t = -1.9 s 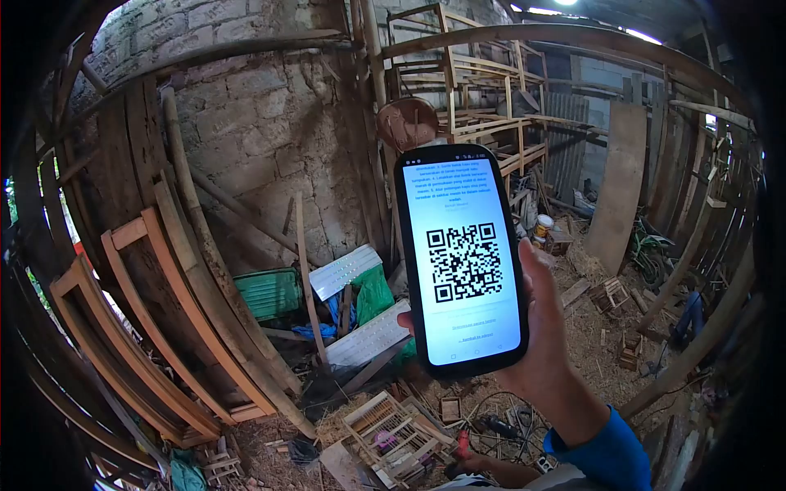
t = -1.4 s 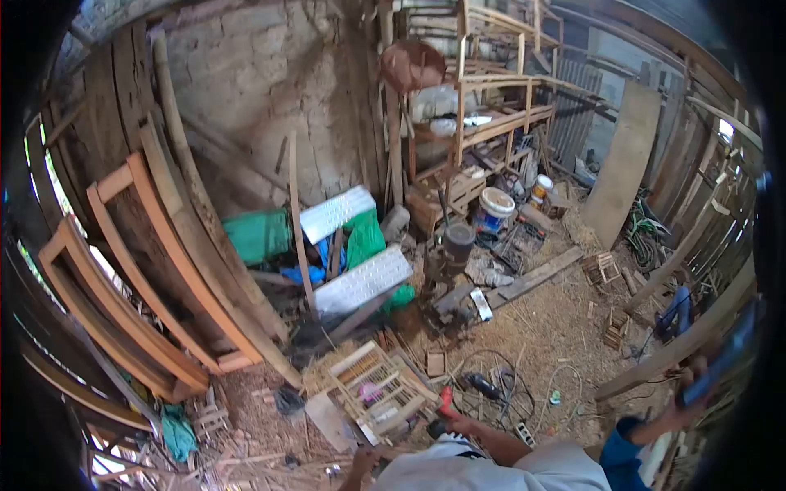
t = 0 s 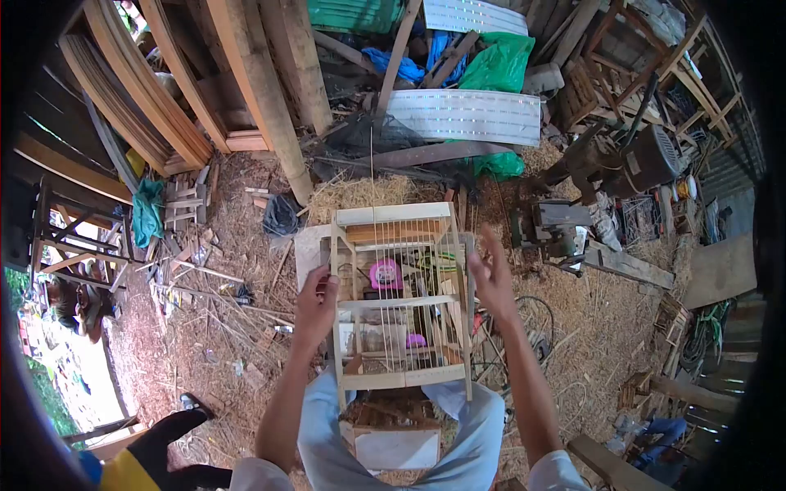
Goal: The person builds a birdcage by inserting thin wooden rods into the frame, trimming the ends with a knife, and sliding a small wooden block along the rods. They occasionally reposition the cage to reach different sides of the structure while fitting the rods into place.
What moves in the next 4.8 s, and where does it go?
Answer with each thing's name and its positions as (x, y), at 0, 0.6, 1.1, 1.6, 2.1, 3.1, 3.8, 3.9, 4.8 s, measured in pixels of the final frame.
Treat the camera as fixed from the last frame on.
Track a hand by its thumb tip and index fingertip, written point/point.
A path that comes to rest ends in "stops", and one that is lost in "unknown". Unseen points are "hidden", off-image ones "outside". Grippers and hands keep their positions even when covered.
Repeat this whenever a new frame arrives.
wooden birdcage frame: (399, 298) (411, 334) (373, 334) (337, 395) (339, 429) (335, 395) (343, 391) stops
thin wooden rod: (373, 190) (373, 190) (373, 190) (373, 190) (486, 279) (477, 325) stops
left hand: (335, 276)/(328, 266) (343, 280)/(335, 253) (326, 225)/(337, 198) (342, 272)/(351, 253) (411, 356)/(408, 346) (403, 378)/(401, 377) stops
right hand: (473, 252)/(484, 226) (460, 199)/(455, 201) (456, 260)/(448, 258) (422, 347)/(420, 332) (425, 366)/(426, 351) (434, 383)/(430, 386) (428, 380)/(427, 384) stops

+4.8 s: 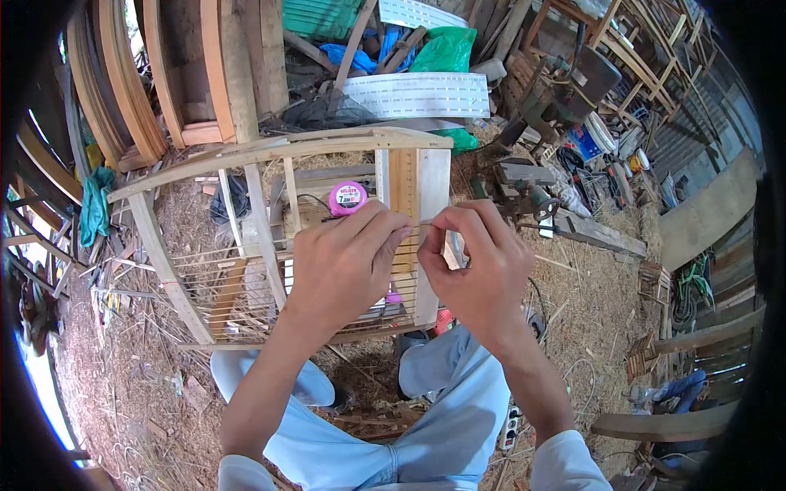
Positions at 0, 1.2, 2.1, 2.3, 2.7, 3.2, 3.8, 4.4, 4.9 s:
wooden birdcage frame: (295, 241) (285, 242) (285, 243) (283, 241) (282, 240) (290, 230) (288, 231) (286, 219) (288, 214)
thin wooden rod: (473, 226) (470, 219) (415, 202) (412, 203) (409, 200) (376, 201) (319, 198) (300, 196) (300, 189)
left hand: (398, 229)/(399, 223) (397, 219)/(402, 212) (396, 215)/(396, 206) (390, 207)/(394, 199) (391, 208)/(397, 198) (399, 202)/(400, 196) (405, 193)/(395, 191) (397, 199)/(405, 183) (387, 185)/(404, 157)
right hand: (437, 233)/(446, 227) (453, 227)/(446, 211) (427, 214)/(423, 208) (455, 213)/(445, 195) (459, 208)/(448, 203) (434, 192)/(434, 189) (465, 169)/(447, 164) (437, 160)/(441, 127) (433, 152)/(439, 117)

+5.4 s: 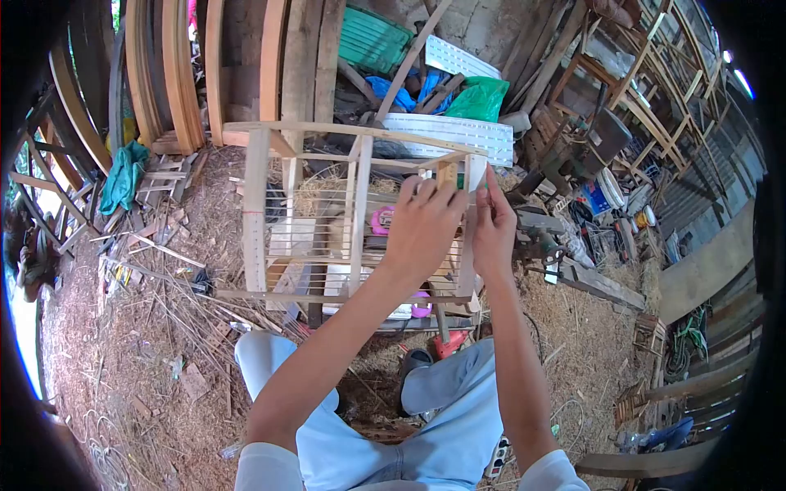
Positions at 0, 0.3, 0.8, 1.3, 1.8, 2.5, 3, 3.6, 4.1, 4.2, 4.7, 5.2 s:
wooden birdcage frame: (361, 214) (363, 216) (357, 214) (357, 214) (359, 213) (360, 216) (356, 218) (349, 218) (350, 215) (347, 210) (353, 198) (392, 175)
left hand: (442, 208)/(457, 193) (444, 197)/(474, 184) (433, 196)/(463, 187) (432, 196)/(455, 188) (433, 197)/(454, 187) (460, 199)/(455, 195) (460, 202)/(456, 199) (445, 199)/(446, 193) (347, 230)/(337, 182) (347, 228)/(336, 178) (249, 189)/(224, 173) (310, 207)/(307, 194)
right hand: (481, 187)/(486, 163) (482, 190)/(488, 165) (479, 184)/(484, 158) (478, 181)/(482, 158) (479, 182)/(484, 158) (481, 187)/(485, 161) (479, 189)/(486, 163) (479, 190)/(488, 165) (472, 208)/(497, 174) (443, 227)/(453, 184) (461, 227)/(477, 205) (480, 235)/(485, 216)

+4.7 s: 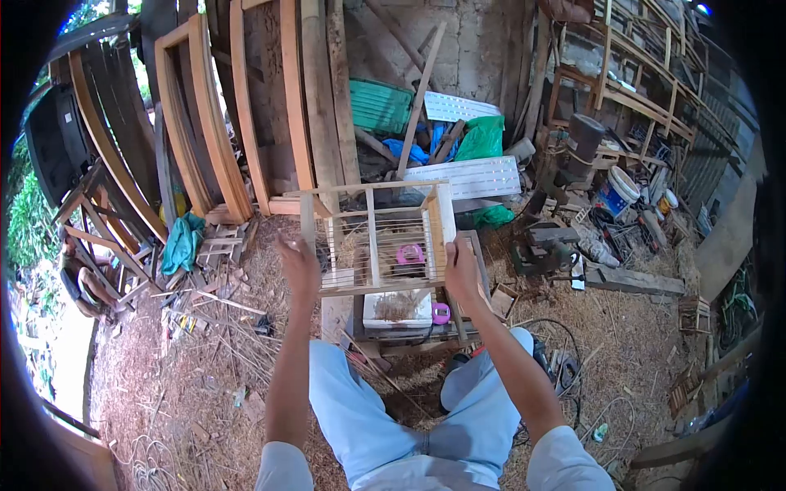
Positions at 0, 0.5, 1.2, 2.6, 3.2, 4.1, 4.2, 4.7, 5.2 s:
wooden birdcage frame: (376, 238) (405, 218) (416, 232) (416, 232) (416, 232) (416, 232) (416, 232) (416, 232) (406, 230)
thin wooden rod: hidden hidden hidden (336, 337) (335, 336) (338, 331) (341, 335) (399, 323) (483, 298)
left hand: (303, 234)/(285, 227) (344, 244)/(341, 236) (333, 283)/(333, 265) (336, 348)/(334, 352) (340, 344)/(339, 351) (321, 336)/(326, 342) (313, 329)/(317, 332) (254, 270)/(257, 267) (433, 207)/(429, 194)
right hand: (448, 242)/(458, 225) (474, 249)/(475, 234) (403, 294)/(406, 285) (353, 360)/(354, 352) (349, 355)/(347, 349) (331, 346)/(330, 343) (323, 342)/(323, 340) (320, 320)/(318, 315) (446, 275)/(445, 269)

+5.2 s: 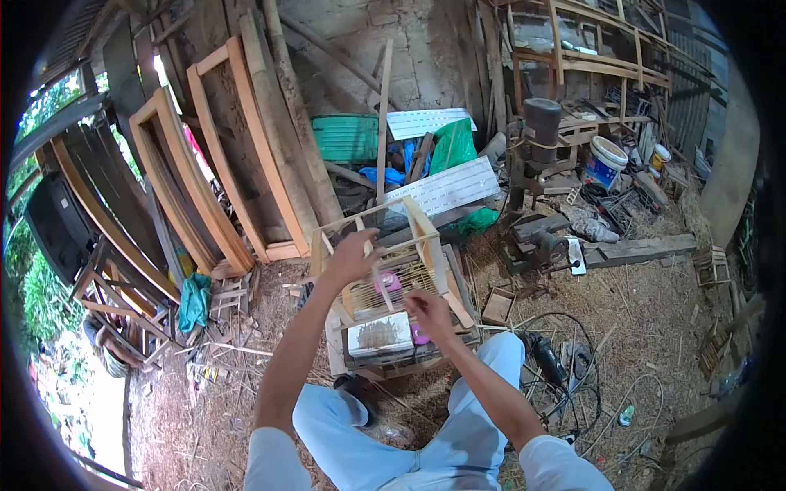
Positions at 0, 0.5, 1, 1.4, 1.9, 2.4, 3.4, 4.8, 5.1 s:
wooden birdcage frame: (378, 260) (377, 255) (368, 216) (397, 240) (392, 250) (408, 242) stops
thin wooden rod: (457, 314) (482, 247) (473, 128) (468, 163) (403, 240) (400, 233) (390, 236) (382, 232) (376, 222)
left hand: (377, 242)/(373, 230) (383, 236)/(385, 234) (297, 209)/(306, 210) (329, 270)/(338, 269) (331, 287)/(341, 287) (364, 293)/(362, 289) (376, 300)/(372, 291) (377, 299)/(369, 281) (375, 299)/(363, 276)
right hand: (408, 301)/(406, 296) (428, 286)/(427, 289) (409, 224)/(407, 219) (416, 235)/(414, 231) (378, 286)/(374, 279) (376, 276)/(382, 273) (373, 277)/(379, 274) (374, 279)/(380, 278) (377, 284)/(382, 287)

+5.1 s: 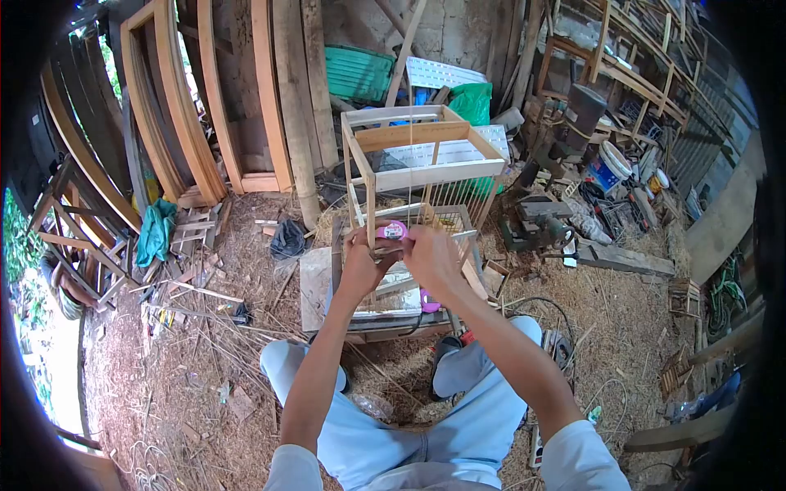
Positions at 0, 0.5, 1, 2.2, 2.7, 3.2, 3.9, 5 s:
wooden birdcage frame: (418, 194) (420, 195) (418, 190) (392, 195) (389, 198) (387, 199) (404, 201) (404, 200)
thin wooden rod: (410, 160) (390, 150) (387, 139) (327, 141) (330, 144) (331, 147) (343, 164) (349, 180)
left hand: (399, 253)/(389, 222) (386, 249)/(370, 228) (401, 264)/(402, 257) (398, 270)/(395, 267) (397, 269)/(394, 266) (396, 269)/(395, 267) (406, 274)/(403, 270) (402, 275)/(402, 272)
right hand: (407, 235)/(413, 239) (407, 228)/(415, 231) (408, 239)/(418, 239) (411, 304)/(408, 284) (415, 306)/(414, 278) (415, 308)/(413, 279) (418, 296)/(407, 281) (416, 294)/(405, 278)

